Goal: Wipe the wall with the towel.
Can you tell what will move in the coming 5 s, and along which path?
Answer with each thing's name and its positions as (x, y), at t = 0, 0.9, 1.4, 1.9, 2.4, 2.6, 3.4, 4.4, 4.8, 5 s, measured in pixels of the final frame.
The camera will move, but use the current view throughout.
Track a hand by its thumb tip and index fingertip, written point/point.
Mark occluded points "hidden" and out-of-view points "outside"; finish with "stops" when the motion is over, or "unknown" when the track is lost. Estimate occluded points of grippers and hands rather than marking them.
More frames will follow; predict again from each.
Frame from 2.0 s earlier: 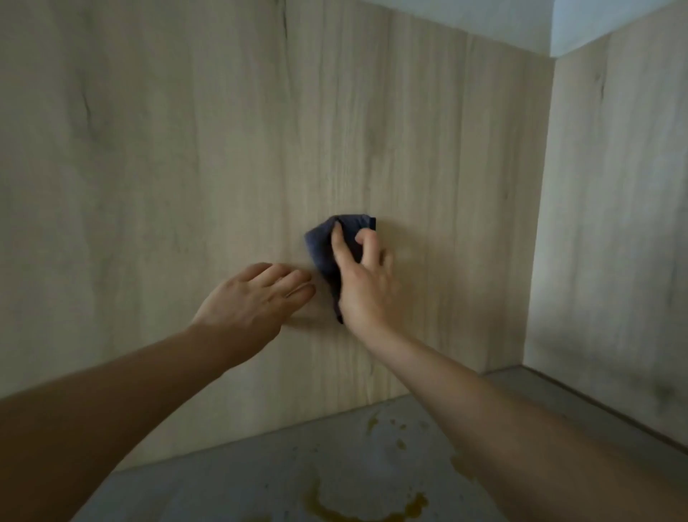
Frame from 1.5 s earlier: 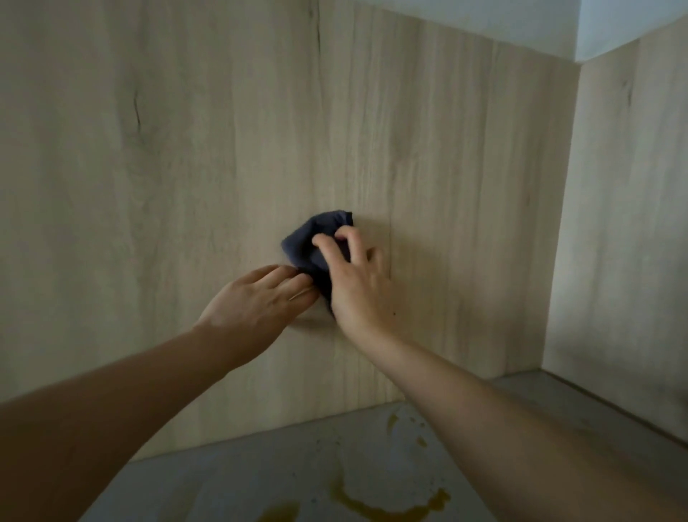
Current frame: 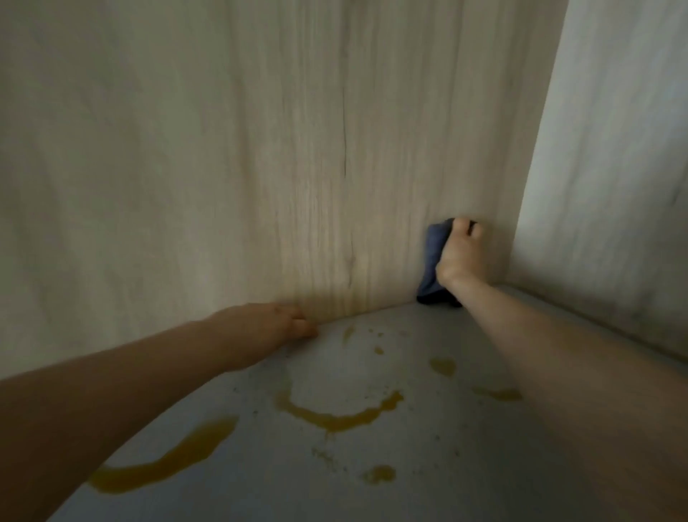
dark blue towel: (441, 262) (340, 309) (415, 308) (370, 315) (363, 314) (309, 316) (303, 303) (268, 150) outside outside
left hand: (312, 354)/(330, 348) (292, 340)/(318, 334) (299, 336)/(311, 341) (310, 339)/(311, 337) (227, 344)/(274, 333) (230, 348)/(274, 336) (224, 351)/(271, 341) (137, 172)/(177, 126) (117, 35)/outside outside
right hand: (447, 235)/(456, 224) (348, 315)/(323, 301) (409, 302)/(413, 309) (371, 311)/(369, 316) (362, 305)/(360, 305) (311, 310)/(293, 307) (306, 299)/(284, 303) (283, 206)/(243, 135) (300, 5)/outside (166, 43)/outside

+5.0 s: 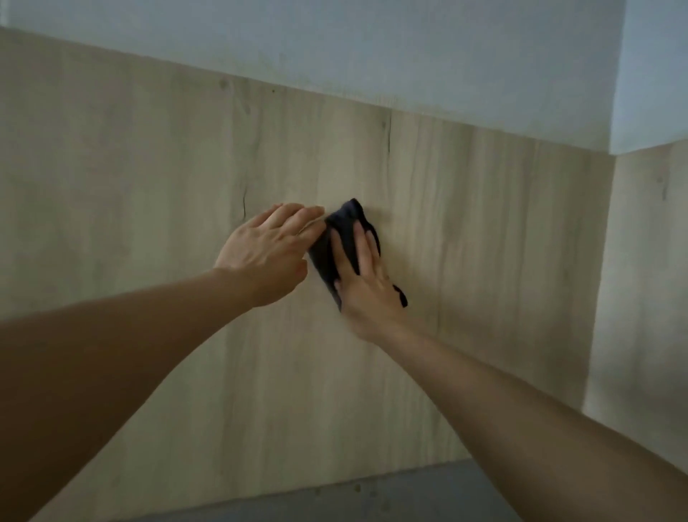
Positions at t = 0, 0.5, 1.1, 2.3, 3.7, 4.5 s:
dark blue towel: (346, 250) (353, 158) (264, 123) (301, 164) (245, 194) (314, 289)
left hand: (310, 250)/(330, 206) (227, 185)/(242, 129) (209, 152)/(220, 105) (319, 167)/(331, 123) (277, 198)/(261, 152) (319, 308)/(330, 265)
right hand: (338, 274)/(343, 224) (335, 178)/(358, 123) (251, 149)/(255, 81) (361, 241)/(361, 184) (366, 303)/(368, 241) (370, 341)/(363, 281)

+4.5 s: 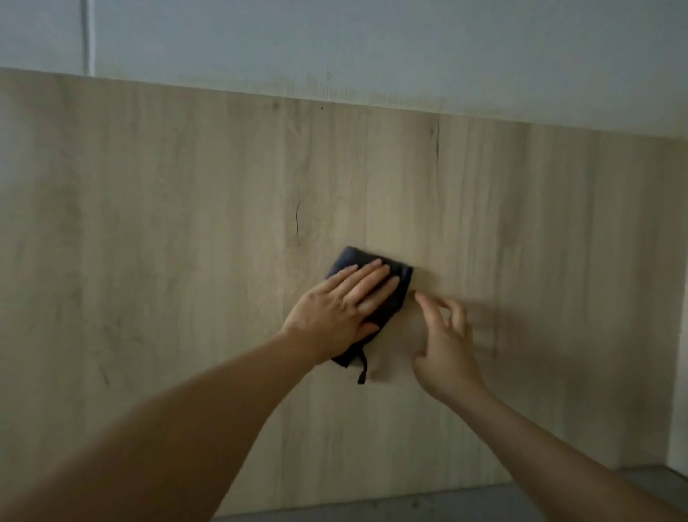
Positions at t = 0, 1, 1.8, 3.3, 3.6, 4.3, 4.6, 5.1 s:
dark blue towel: (365, 299) (359, 304) (408, 355) (485, 439) (464, 448) (413, 470) (330, 477) (355, 481)
left hand: (371, 318)/(380, 275) (382, 314)/(375, 265) (286, 410)/(315, 369) outside/(330, 502) outside/(333, 504) outside/(275, 508) outside/(273, 515) outside/(278, 507)
right hand: (425, 352)/(414, 290) (404, 332)/(396, 316) (386, 370)/(395, 334) (487, 428)/(497, 397) unknown

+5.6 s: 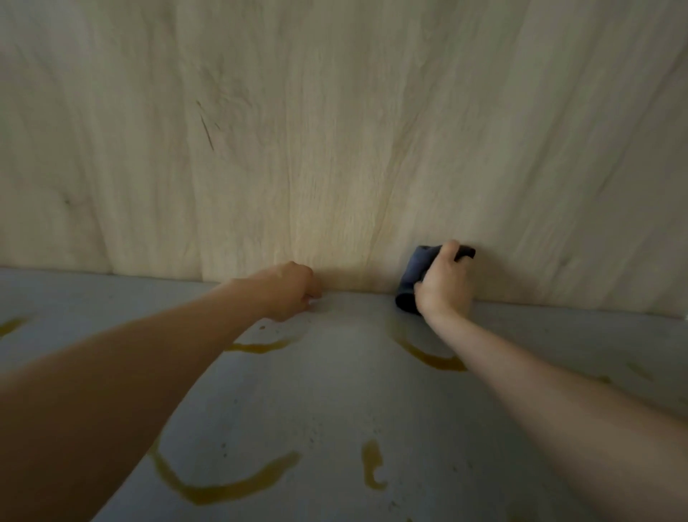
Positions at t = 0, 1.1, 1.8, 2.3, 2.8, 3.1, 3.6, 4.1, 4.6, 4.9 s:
dark blue towel: (429, 278) (467, 73) outside outside outside outside outside outside outside outside
left hand: (308, 300)/(320, 291) (366, 136)/(397, 112) outside outside outside outside outside outside outside outside
right hand: (432, 273)/(450, 250) (478, 109)/(441, 61) (499, 14)/outside outside outside outside outside outside outside outside

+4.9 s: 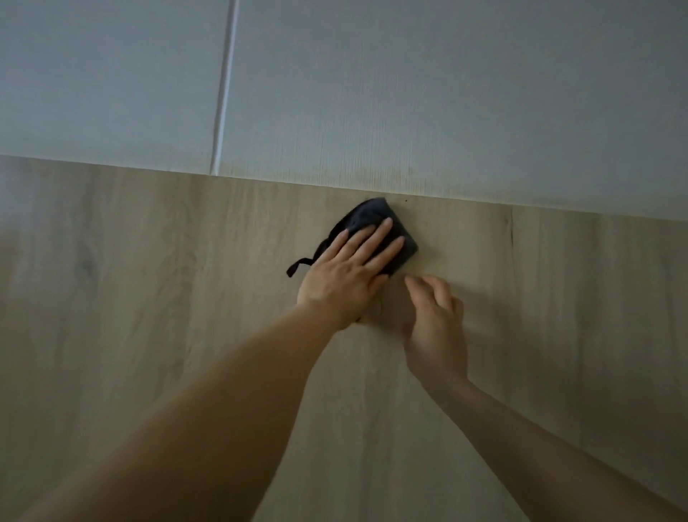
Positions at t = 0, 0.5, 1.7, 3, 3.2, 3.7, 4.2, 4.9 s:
dark blue towel: (368, 245) (326, 276) (319, 416) outside outside outside outside outside
left hand: (390, 268)/(402, 227) (354, 296)/(352, 254) (327, 454)/(355, 408) outside outside outside outside outside
right hand: (424, 320)/(412, 268) (412, 351)/(409, 302) (410, 464)/(407, 405) outside outside outside outside outside

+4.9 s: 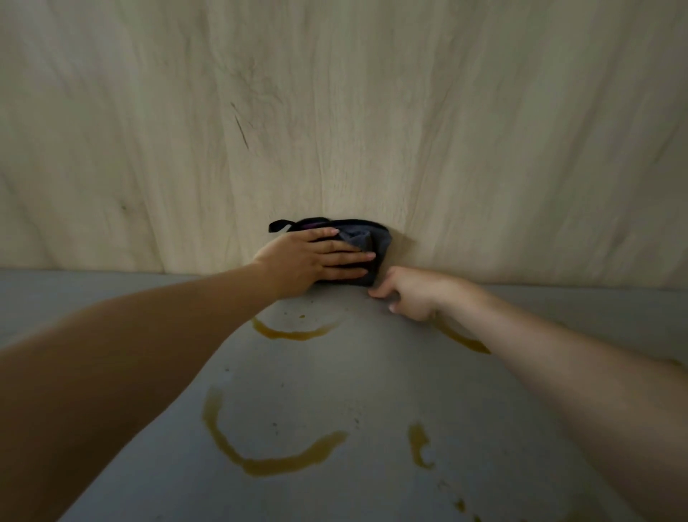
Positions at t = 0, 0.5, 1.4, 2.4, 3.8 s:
dark blue towel: (343, 252) (352, 210) outside outside outside
left hand: (325, 271)/(372, 269) (341, 236)/(385, 228) outside outside outside
right hand: (382, 303)/(366, 288) (385, 299)/(368, 279) outside outside (406, 57)/outside

